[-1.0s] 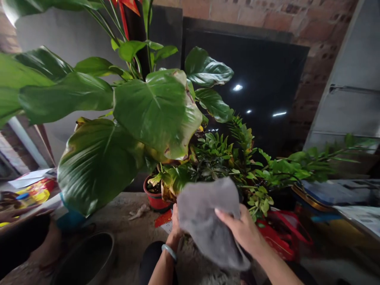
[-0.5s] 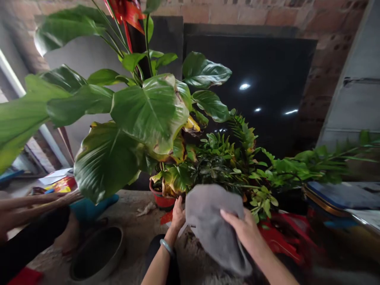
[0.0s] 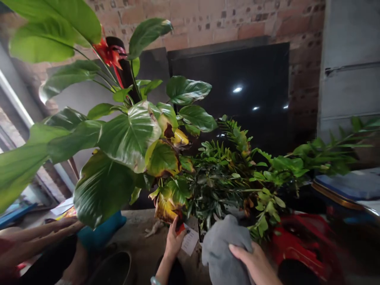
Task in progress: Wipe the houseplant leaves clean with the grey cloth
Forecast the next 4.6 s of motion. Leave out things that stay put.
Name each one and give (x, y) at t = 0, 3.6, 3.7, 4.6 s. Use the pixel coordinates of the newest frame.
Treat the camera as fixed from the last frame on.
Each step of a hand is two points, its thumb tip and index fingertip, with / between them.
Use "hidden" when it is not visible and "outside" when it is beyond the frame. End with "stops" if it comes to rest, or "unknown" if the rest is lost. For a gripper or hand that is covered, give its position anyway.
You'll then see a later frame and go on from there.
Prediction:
grey cloth: (226, 249) (239, 182) (235, 211) hidden
left hand: (183, 227)/(180, 214) (217, 228)/(214, 218) (215, 229)/(212, 219) (215, 243)/(219, 238)
right hand: (231, 239)/(231, 237) (244, 185)/(243, 185) (240, 202)/(238, 204) unknown

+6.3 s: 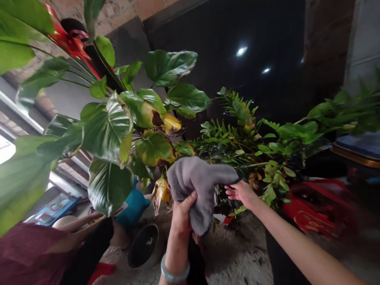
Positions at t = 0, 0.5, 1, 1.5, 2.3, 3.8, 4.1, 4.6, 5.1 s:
grey cloth: (198, 188) (194, 191) (201, 205) (199, 210) (188, 179) (218, 178) (236, 186) (229, 175) (232, 174)
left hand: (197, 193)/(192, 187) (191, 193)/(187, 189) (197, 207)/(193, 200) (196, 206)/(191, 201) (189, 184)/(183, 182) (218, 176)/(209, 171) (238, 179)/(231, 176) (234, 175)/(228, 171) (235, 177)/(229, 172)
right hand: (228, 183)/(228, 180) (238, 198)/(236, 193) (243, 191)/(236, 196) (237, 200)/(239, 199) (234, 200)/(237, 199) (239, 184)/(243, 182) (245, 192)/(249, 190) (255, 182)/(246, 184) (261, 180)/(248, 184)

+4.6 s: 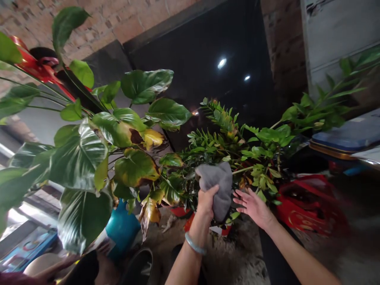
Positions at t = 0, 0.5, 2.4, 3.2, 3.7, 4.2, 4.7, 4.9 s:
grey cloth: (217, 185) (220, 184) hidden (174, 198) (179, 208) (202, 221) (210, 239) (175, 190)
right hand: (245, 188)/(237, 192) (251, 185)/(239, 191) (249, 190)/(240, 192) (248, 189)/(239, 193) (248, 190)/(239, 192) (243, 197)/(238, 200) (244, 202)/(240, 202) (244, 198)/(239, 193)

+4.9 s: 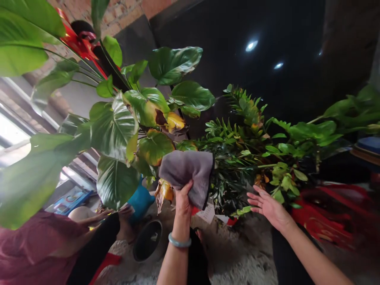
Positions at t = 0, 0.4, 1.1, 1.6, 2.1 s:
grey cloth: (190, 173) (218, 215) (238, 214) (245, 206) (241, 189)
left hand: (195, 182)/(187, 176) (219, 218)/(214, 213) (236, 207)/(229, 199) (246, 202)/(240, 196) (243, 186)/(237, 183)
right hand: (258, 194)/(253, 188) (259, 185)/(255, 183) (261, 186)/(255, 186) (266, 184)/(252, 186) (267, 182)/(255, 187)

